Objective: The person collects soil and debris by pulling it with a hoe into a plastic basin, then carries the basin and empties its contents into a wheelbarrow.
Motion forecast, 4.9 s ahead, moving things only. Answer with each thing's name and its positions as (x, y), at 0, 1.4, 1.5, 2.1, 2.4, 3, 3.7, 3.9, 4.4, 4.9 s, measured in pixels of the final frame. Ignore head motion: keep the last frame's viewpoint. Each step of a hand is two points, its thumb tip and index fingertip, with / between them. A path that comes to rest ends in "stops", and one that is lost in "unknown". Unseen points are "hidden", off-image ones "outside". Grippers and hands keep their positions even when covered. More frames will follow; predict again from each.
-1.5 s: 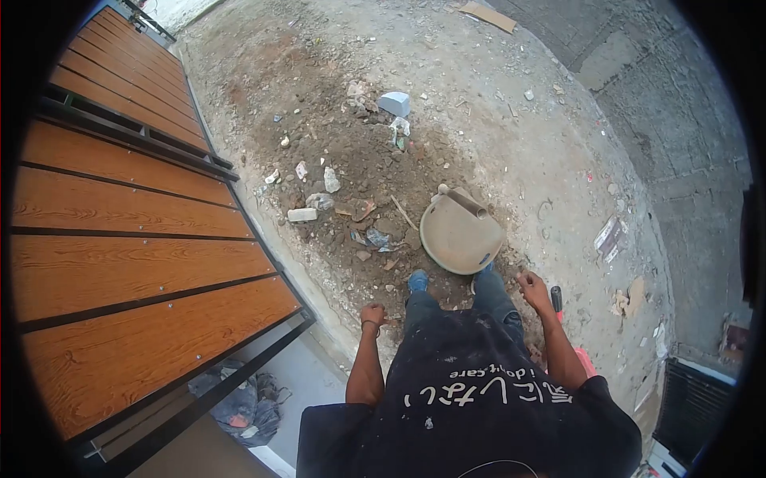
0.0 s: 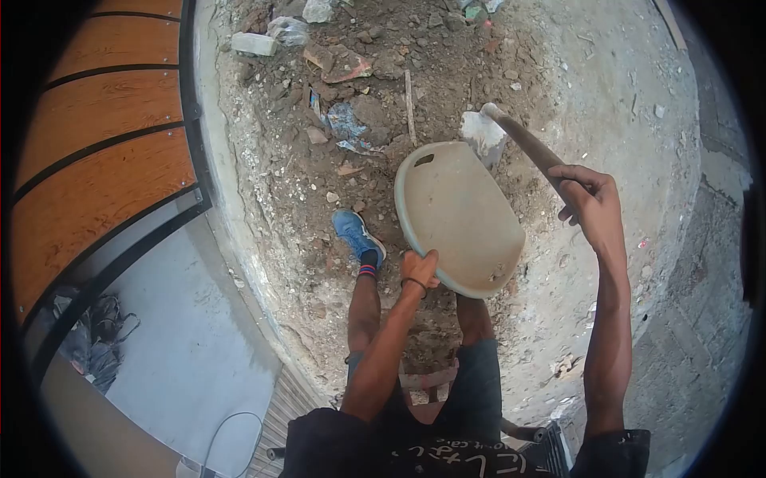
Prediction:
beige plastic basin: (460, 220) (381, 250) stops
hoe with brown handle: (527, 143) (446, 212) (461, 204) (518, 163) (410, 137) (457, 232) (437, 138) (419, 190) (561, 116) (461, 161)
left hand: (435, 252)/(433, 260) (450, 285)/(461, 291) (463, 304)/(461, 303) (430, 294)/(423, 277) (403, 279)/(397, 272) (419, 389)/(408, 377) (406, 279)/(401, 270) (386, 337)/(377, 324) (448, 241)/(443, 225) (422, 297)/(413, 287)
right hand: (567, 184)/(554, 175) (455, 290)/(464, 279) (469, 267)/(473, 272) (491, 179)/(496, 179) (410, 154)/(420, 153) (432, 272)/(438, 261) (437, 153)/(444, 154) (408, 210)/(412, 209) (536, 126)/(540, 128) (450, 175)/(448, 179)

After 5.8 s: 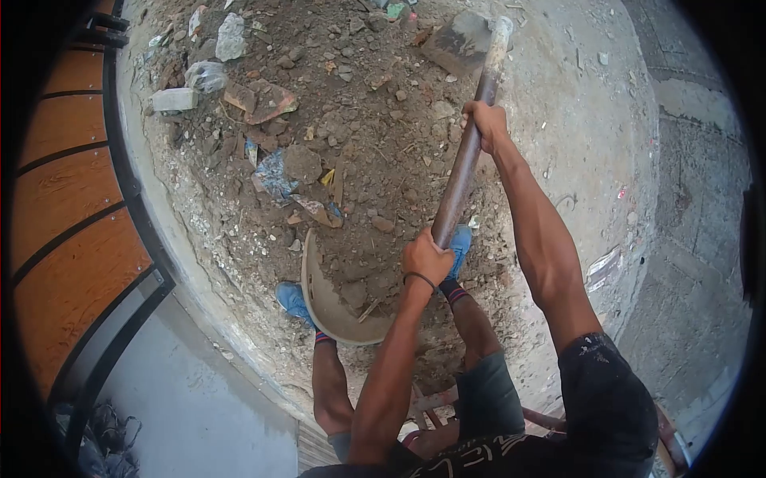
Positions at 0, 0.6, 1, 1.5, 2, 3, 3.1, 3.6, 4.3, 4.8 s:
hoe with brown handle: (482, 105) (429, 215) (431, 295) (396, 183) (410, 323) (416, 277) (419, 293) (441, 225) (479, 172) (391, 200)
left hand: (447, 258)/(432, 243) (423, 378)/(409, 366) (424, 463)/(407, 450) (375, 347)/(366, 331) (439, 469)/(426, 457) (405, 431)/(388, 420) (415, 451)/(398, 441) (453, 383)/(436, 374) (417, 353)/(401, 333) (400, 366)/(387, 355)
right hand: (466, 117)/(466, 121) (417, 233)/(419, 239) (409, 335)/(417, 321) (384, 199)/(388, 200) (404, 362)/(411, 349) (399, 301)/(404, 297) (404, 327)/(413, 317) (428, 246)/(430, 242) (453, 190)/(456, 189) (377, 213)/(381, 217)

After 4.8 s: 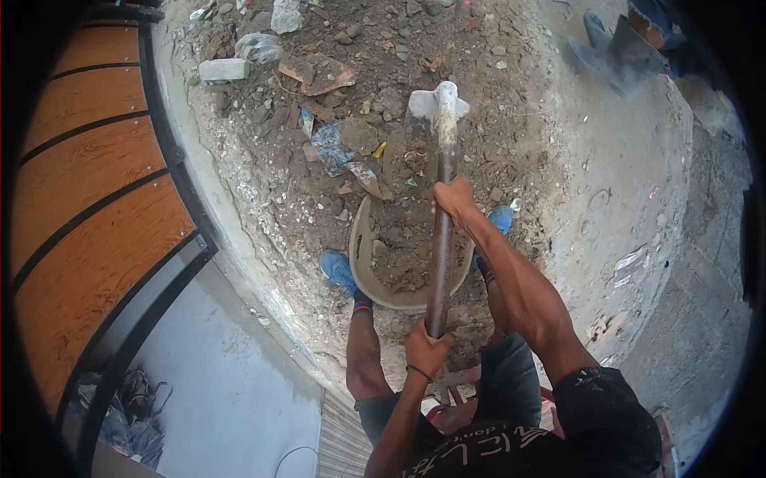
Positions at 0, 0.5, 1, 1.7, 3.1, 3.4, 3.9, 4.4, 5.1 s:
beige plastic basin: (409, 255) (409, 255) (409, 255) (409, 255) (409, 255) (413, 252) (420, 265) (465, 399) outside
hoe with brown handle: (446, 177) (452, 295) (494, 142) (492, 184) (546, 144) stops
left hand: (449, 333)/(437, 322) (466, 442)/(448, 428) (468, 301)/(454, 287) (529, 354)/(526, 340) (391, 281)/(379, 277) (360, 252)/(342, 245) (360, 276)/(358, 279) (321, 448)/(336, 450) unknown
right hand: (436, 188)/(439, 192) (441, 331)/(448, 321) (479, 157)/(479, 160) (480, 199)/(481, 199) (521, 230)/(515, 224) (463, 265)/(472, 255) (478, 263)/(475, 256) (575, 345)/(563, 348) outside

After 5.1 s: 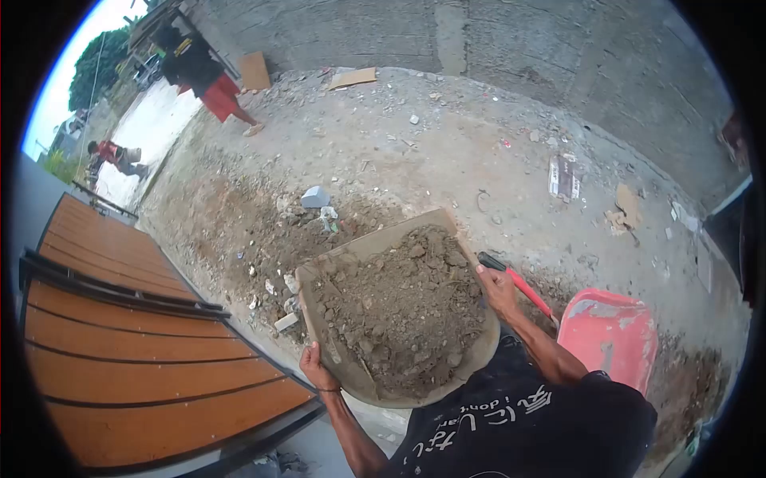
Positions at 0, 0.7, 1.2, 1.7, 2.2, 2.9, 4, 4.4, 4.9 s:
beige plastic basin: (397, 308) (566, 332) (562, 381) (568, 361) (447, 246) (357, 362) (353, 356) (339, 363) (318, 279)
hoe with brown handle: (390, 241) (390, 241) (390, 241) (390, 241) (390, 241) (390, 241) (380, 230) (366, 217) (319, 150)
left hand: (314, 341)/(321, 357) (604, 256)/(597, 261) (612, 303)/(612, 306) (583, 276)/(581, 280) (381, 291)/(362, 262) (369, 399)/(361, 400) (368, 397)/(371, 393) (363, 390)/(367, 384) (316, 293)/(324, 300)
right hand: (480, 268)/(490, 288) (591, 386)/(582, 383) (553, 431)/(547, 426) (583, 415)/(579, 407) (543, 206)/(531, 220) (420, 208)/(432, 214) (381, 232)/(393, 230) (356, 210)/(358, 208) (310, 134)/(314, 137)

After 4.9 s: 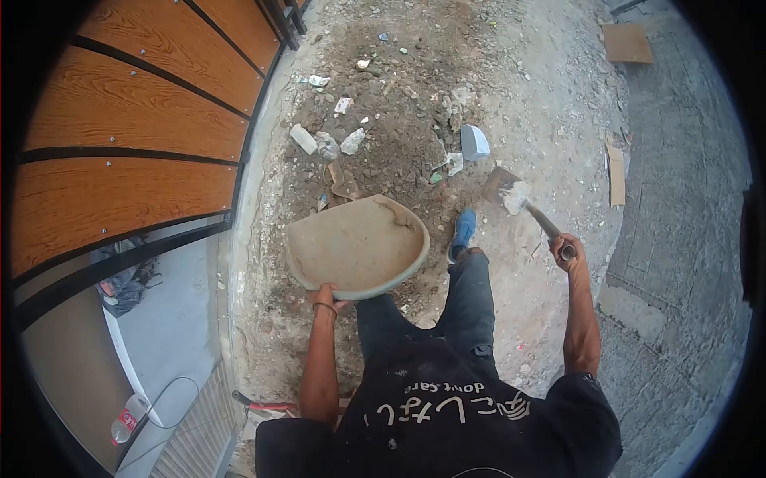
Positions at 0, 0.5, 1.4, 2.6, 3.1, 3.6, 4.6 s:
beige plastic basin: (357, 247) (423, 261) (406, 254) stops
hoe with brown handle: (537, 215) (552, 180) (535, 197) (419, 110) (435, 145) (431, 226) (408, 181)
left hand: (334, 285)/(329, 282) (408, 276)/(397, 276) (481, 225)/(476, 223) (446, 175)/(441, 175) (447, 225)/(442, 225) (456, 315)/(446, 313) (448, 254)/(443, 255)
right hand: (561, 233)/(555, 237) (566, 198)/(568, 200) (515, 221)/(518, 224) (419, 119)/(423, 117) (425, 158)/(429, 154) (426, 244)/(430, 237) (405, 196)/(409, 191)

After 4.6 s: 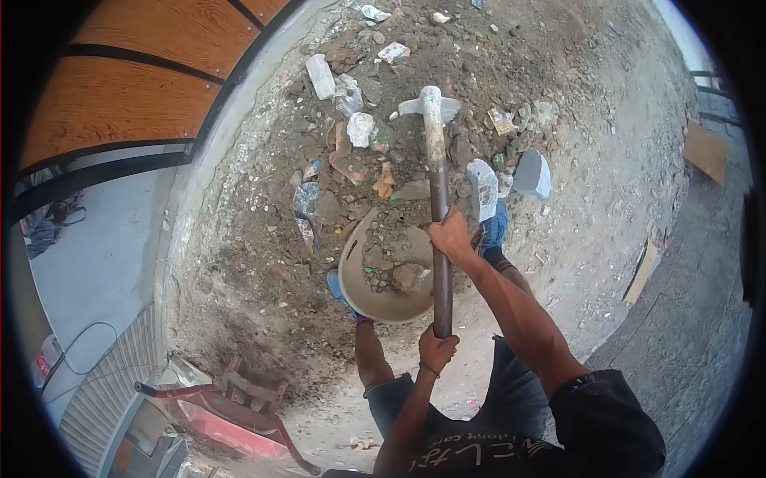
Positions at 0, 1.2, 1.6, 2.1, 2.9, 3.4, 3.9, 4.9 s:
hoe with brown handle: (438, 191) (468, 196) (423, 298) (584, 136) (544, 184) (440, 298) (496, 200) (471, 274)
left hand: (457, 334)/(448, 330) (466, 331)/(457, 327) (423, 421)/(411, 414) (532, 282)/(519, 265) (496, 289)/(484, 276) (415, 422)/(403, 414) (443, 334)/(429, 321) (421, 411)/(407, 398)
right hand: (432, 222)/(441, 215) (460, 219)/(464, 218) (409, 328)/(415, 322) (564, 160)/(567, 156) (525, 193)/(523, 194) (423, 324)/(426, 322) (470, 227)/(474, 224) (444, 313)/(449, 308)

